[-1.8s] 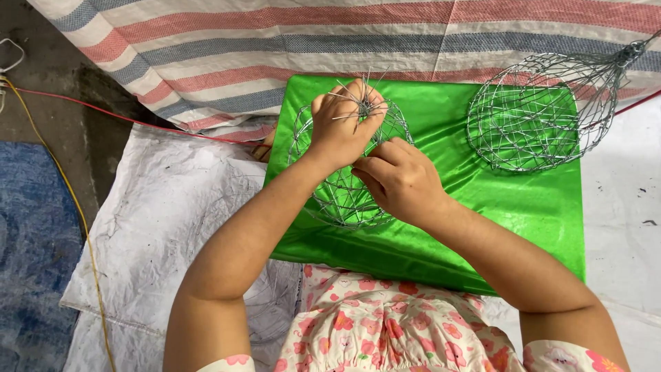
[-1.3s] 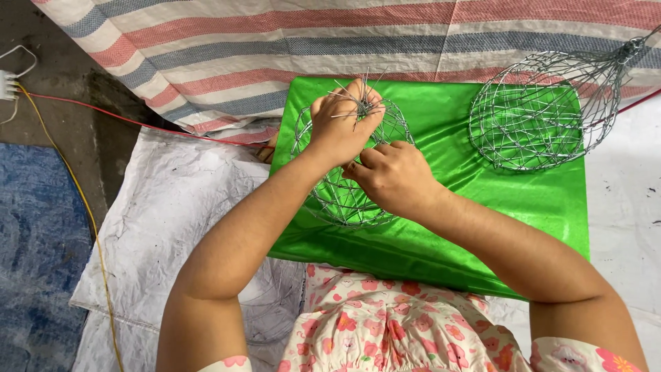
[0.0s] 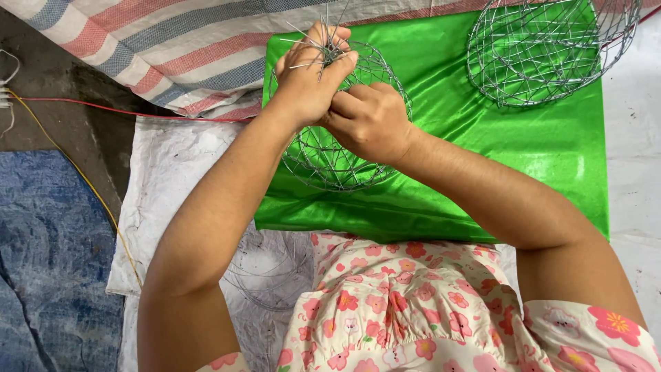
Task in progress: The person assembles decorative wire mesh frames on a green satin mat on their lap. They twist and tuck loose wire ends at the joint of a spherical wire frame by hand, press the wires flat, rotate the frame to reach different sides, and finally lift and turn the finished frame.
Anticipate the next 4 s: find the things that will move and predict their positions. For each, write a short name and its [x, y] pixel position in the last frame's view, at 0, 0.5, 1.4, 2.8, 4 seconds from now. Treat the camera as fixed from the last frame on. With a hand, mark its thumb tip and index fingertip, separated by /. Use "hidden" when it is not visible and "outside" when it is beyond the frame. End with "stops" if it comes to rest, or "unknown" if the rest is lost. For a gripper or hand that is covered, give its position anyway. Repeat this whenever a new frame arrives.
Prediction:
left hand: [351, 58]/[346, 38] [354, 61]/[350, 44] [356, 56]/[343, 59] [353, 51]/[340, 64] [351, 88]/[346, 59]
right hand: [320, 111]/[325, 112] [332, 112]/[329, 111] [339, 111]/[341, 111] [336, 107]/[346, 71] [360, 67]/[365, 60]

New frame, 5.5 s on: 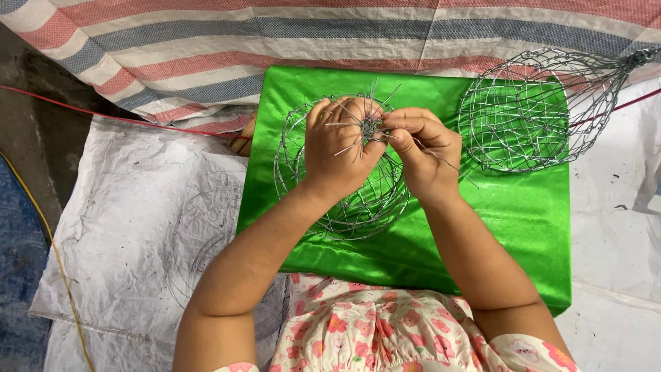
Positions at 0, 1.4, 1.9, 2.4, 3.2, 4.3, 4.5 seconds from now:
left hand: [385, 127]/[377, 120] [382, 138]/[374, 121] [388, 134]/[374, 122] [385, 122]/[378, 104] [394, 132]/[380, 112] [390, 150]/[383, 87] [388, 149]/[375, 82]
right hand: [387, 131]/[385, 125] [385, 112]/[391, 117] [390, 105]/[392, 105] [398, 142]/[389, 132] [365, 172]/[373, 160] [423, 122]/[421, 99] [408, 110]/[404, 108]

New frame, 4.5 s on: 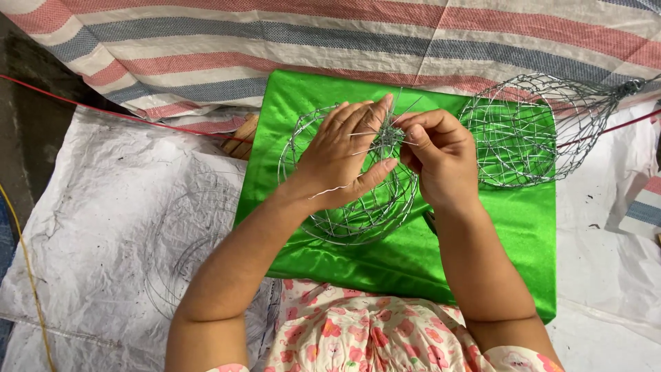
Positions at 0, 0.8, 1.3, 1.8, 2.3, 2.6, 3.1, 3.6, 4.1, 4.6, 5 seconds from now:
left hand: [395, 162]/[389, 97] [377, 156]/[383, 142] [371, 140]/[378, 148] [382, 112]/[382, 113] [390, 109]/[379, 103] [368, 94]/[375, 108] [339, 127]/[348, 121] [354, 135]/[358, 133] [362, 137]/[355, 148] [302, 131]/[330, 111] [317, 142]/[326, 128]
right hand: [414, 126]/[409, 124] [424, 120]/[422, 126] [403, 108]/[407, 119] [388, 98]/[399, 108] [408, 105]/[416, 117] [414, 136]/[408, 124] [368, 166]/[394, 106] [379, 155]/[394, 118] [384, 181]/[388, 142] [394, 175]/[399, 137] [398, 164]/[408, 125]

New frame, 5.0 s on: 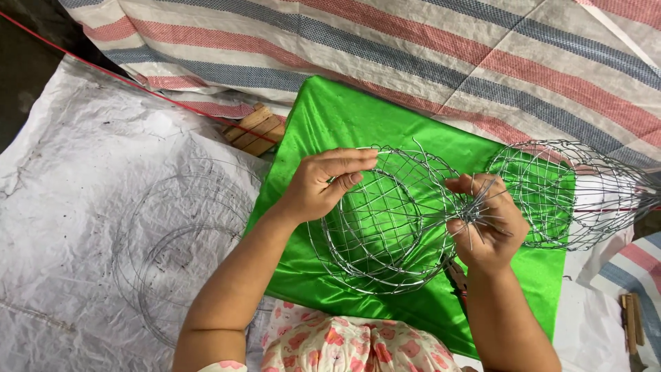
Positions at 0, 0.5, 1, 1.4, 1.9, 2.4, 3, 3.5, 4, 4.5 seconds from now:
round wire mesh frame with loose ends: [387, 218] [384, 217] [385, 216] [386, 211] [385, 218] [400, 191] [404, 179] [398, 180] [403, 178] [401, 184]
left hand: [362, 176]/[375, 164] [357, 154]/[408, 108] [374, 183]/[403, 119] [343, 138]/[350, 149] [348, 156]/[358, 162] [339, 145]/[352, 158] [376, 205]/[381, 207] [376, 202]/[384, 207] [405, 189]/[409, 160] [417, 175]/[413, 175]
right hand: [446, 221]/[460, 181] [445, 222]/[462, 182] [432, 223]/[451, 179] [439, 216]/[455, 173] [446, 225]/[459, 185] [511, 187]/[524, 130] [471, 135]/[460, 150] [450, 139]/[443, 159] [458, 132]/[452, 120] [449, 134]/[437, 136]

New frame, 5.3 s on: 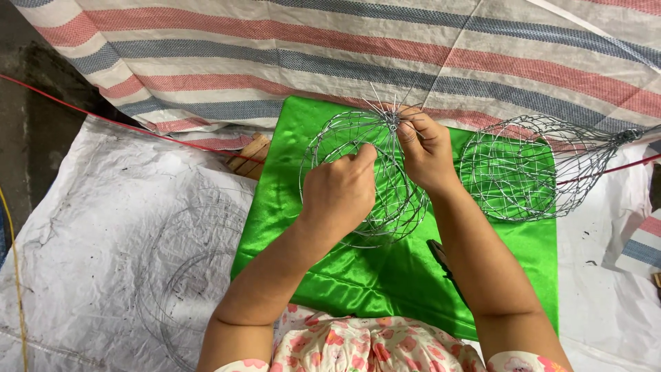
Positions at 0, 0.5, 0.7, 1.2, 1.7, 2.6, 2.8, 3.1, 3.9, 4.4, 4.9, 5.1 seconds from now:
left hand: [363, 165]/[368, 161] [359, 167]/[365, 157] [357, 164]/[363, 159] [378, 149]/[370, 148] [382, 148]/[375, 151] [411, 166]/[371, 106] [413, 157]/[376, 101] [407, 182]/[380, 100] [413, 194]/[400, 118] [408, 179]/[398, 135] [405, 174]/[397, 140] [406, 171]/[398, 136]
right hand: [400, 123]/[392, 124] [400, 123]/[392, 123] [400, 121]/[391, 118] [402, 122]/[394, 120] [403, 122]/[393, 119] [402, 126]/[395, 133] [402, 126]/[393, 133] [396, 165]/[399, 123] [414, 162]/[393, 138] [408, 166]/[403, 152] [420, 179]/[483, 136] [407, 204]/[409, 196]

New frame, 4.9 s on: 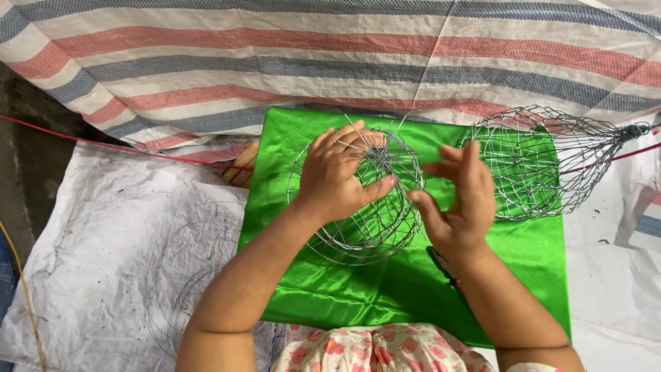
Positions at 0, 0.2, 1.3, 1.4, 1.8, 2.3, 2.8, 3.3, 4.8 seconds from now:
round wire mesh frame with loose ends: [357, 192] [358, 193] [364, 192] [362, 192] [358, 195] [352, 193] [354, 192] [357, 191] [373, 198]
left hand: [395, 181]/[383, 146] [395, 178]/[384, 142] [401, 187]/[375, 139] [397, 185]/[372, 144] [391, 175]/[376, 149] [386, 160]/[377, 141] [394, 169]/[390, 146] [401, 179]/[384, 137] [379, 154]/[386, 161]
right hand: [408, 187]/[469, 139] [397, 214]/[397, 207] [374, 228]/[373, 220] [379, 228]/[377, 218] [385, 181]/[373, 166] [388, 174]/[385, 170] [392, 150]/[383, 141] [389, 144]/[384, 145] [396, 192]/[403, 178]

